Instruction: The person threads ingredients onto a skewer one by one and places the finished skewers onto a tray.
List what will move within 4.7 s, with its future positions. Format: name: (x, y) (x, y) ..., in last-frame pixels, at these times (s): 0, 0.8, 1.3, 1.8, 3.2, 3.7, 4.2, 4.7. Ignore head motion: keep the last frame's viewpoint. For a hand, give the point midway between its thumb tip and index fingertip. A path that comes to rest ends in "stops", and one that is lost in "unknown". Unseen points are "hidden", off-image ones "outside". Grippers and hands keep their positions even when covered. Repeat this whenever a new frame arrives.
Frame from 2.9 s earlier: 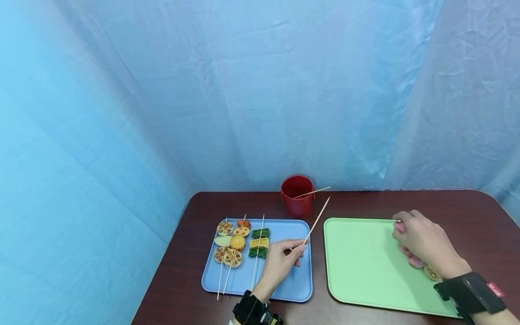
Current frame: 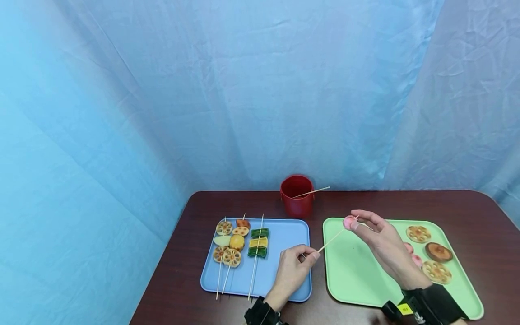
wooden skewer: (322, 248) (325, 244) (327, 246) (333, 243) (321, 239) (319, 241) (315, 242) (313, 242)
pink meatball: (350, 222) (348, 218) (351, 218) (352, 214) (326, 230) (324, 233) (320, 233) (318, 233)
left hand: (320, 254) (325, 248) (330, 249) (337, 246) (326, 241) (322, 242) (319, 242) (318, 242)
right hand: (352, 217) (349, 215) (351, 214) (351, 209) (354, 217) (379, 221) (392, 232) (396, 237)

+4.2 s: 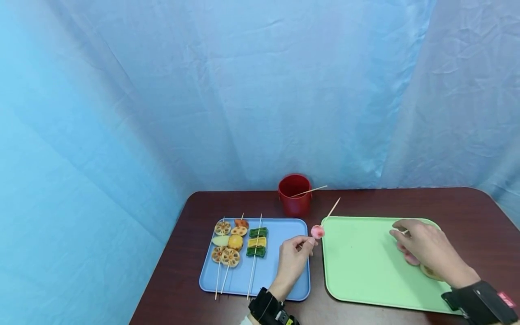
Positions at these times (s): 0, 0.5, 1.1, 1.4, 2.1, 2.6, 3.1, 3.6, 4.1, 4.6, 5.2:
wooden skewer: (313, 241) (312, 241) (311, 242) (311, 242) (312, 244) (313, 245) (315, 247) (319, 250) (322, 253) stops
pink meatball: (318, 232) (316, 232) (316, 233) (316, 233) (317, 235) (319, 237) (321, 239) (324, 242) (328, 245) stops
pink meatball: (402, 247) (402, 247) (400, 244) (400, 244) (390, 229) (379, 221) (369, 214) (364, 209) (359, 209) (358, 210) (350, 215)
left hand: (317, 241) (316, 241) (315, 243) (316, 243) (316, 244) (317, 246) (319, 248) (322, 252) (326, 255) stops
right hand: (390, 230) (394, 236) (394, 243) (397, 242) (384, 224) (375, 216) (369, 208) (365, 204) (361, 203) (359, 205) (351, 211)

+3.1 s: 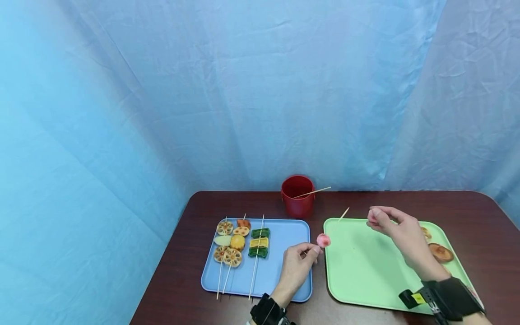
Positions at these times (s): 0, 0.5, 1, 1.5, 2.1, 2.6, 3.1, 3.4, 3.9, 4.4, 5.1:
wooden skewer: (318, 248) (321, 252) (324, 254) (324, 254) (327, 252) (329, 247) (325, 249) (324, 249) (320, 250) stops
pink meatball: (323, 240) (327, 244) (331, 247) (331, 248) (332, 244) (334, 239) (330, 240) (329, 241) (325, 241) stops
pink meatball: (374, 216) (368, 211) (363, 211) (363, 212) (355, 216) (342, 227) (339, 228) (337, 229) (334, 230) stops
left hand: (322, 249) (324, 253) (328, 256) (328, 257) (330, 254) (332, 250) (330, 250) (327, 250) (325, 250) stops
right hand: (373, 211) (368, 206) (364, 205) (363, 207) (354, 213) (342, 223) (345, 220) (363, 218) (381, 223) (393, 232) (402, 248)

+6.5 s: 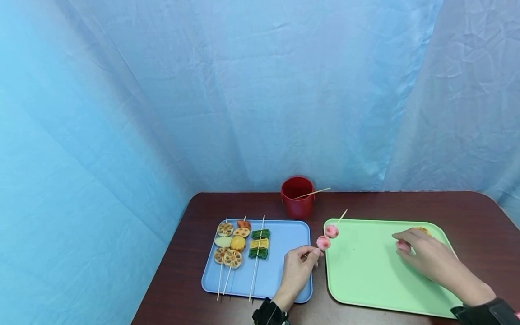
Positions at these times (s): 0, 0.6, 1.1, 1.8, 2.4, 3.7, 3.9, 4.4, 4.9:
pink meatball: (403, 246) (390, 236) (375, 231) (368, 223) (364, 217) (349, 224) stops
right hand: (395, 244) (383, 233) (373, 223) (369, 217) (368, 212) (351, 220) (349, 222) stops

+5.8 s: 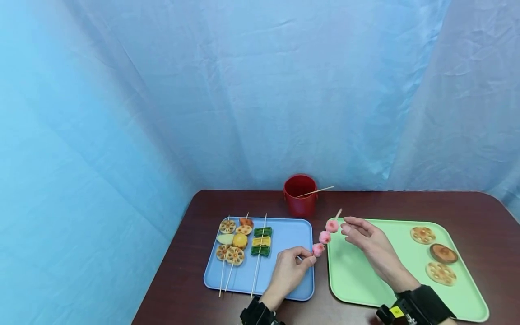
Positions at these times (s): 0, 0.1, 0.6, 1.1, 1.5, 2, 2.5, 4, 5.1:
wooden skewer: (314, 257) (308, 257) (285, 255) (276, 255) stops
pink meatball: (318, 249) (312, 249) (288, 246) (278, 245) (278, 248) (278, 249) hidden hidden hidden
pink meatball: (325, 237) (318, 237) (292, 235) (280, 235) (280, 237) (279, 238) hidden hidden hidden
pink meatball: (332, 226) (324, 225) (295, 224) (281, 225) stops
wooden skewer: (315, 191) (315, 191) (315, 191) (315, 191) (315, 191) (315, 191) (315, 191) (324, 193) (297, 208)
left hand: (316, 259) (310, 260) (289, 257) (279, 255) (280, 257) (278, 253) (288, 234) (295, 233) (307, 213)
right hand: (346, 222) (349, 221) (356, 222) (355, 222) (354, 224) (356, 224) (350, 208) (341, 189) (348, 223)

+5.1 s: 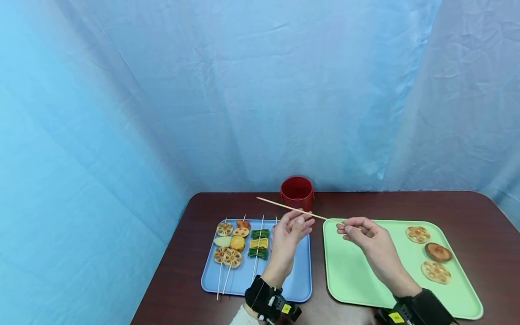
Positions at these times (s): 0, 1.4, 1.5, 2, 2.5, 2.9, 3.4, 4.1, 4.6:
wooden skewer: (294, 209) (298, 228) (299, 228) (300, 227) (303, 229) (303, 230) (309, 235) (314, 243) (323, 251)
lotus root slice: (418, 235) (418, 235) (418, 235) (418, 235) (417, 233) (415, 232) (408, 225) (382, 214) (374, 212)
left hand: (305, 214) (307, 232) (306, 232) (307, 236) (308, 238) (308, 239) (311, 242) (315, 248) (321, 255)
right hand: (345, 223) (411, 211) (415, 214) (416, 228) (414, 229) (412, 230) (404, 222) (386, 209) (377, 207)

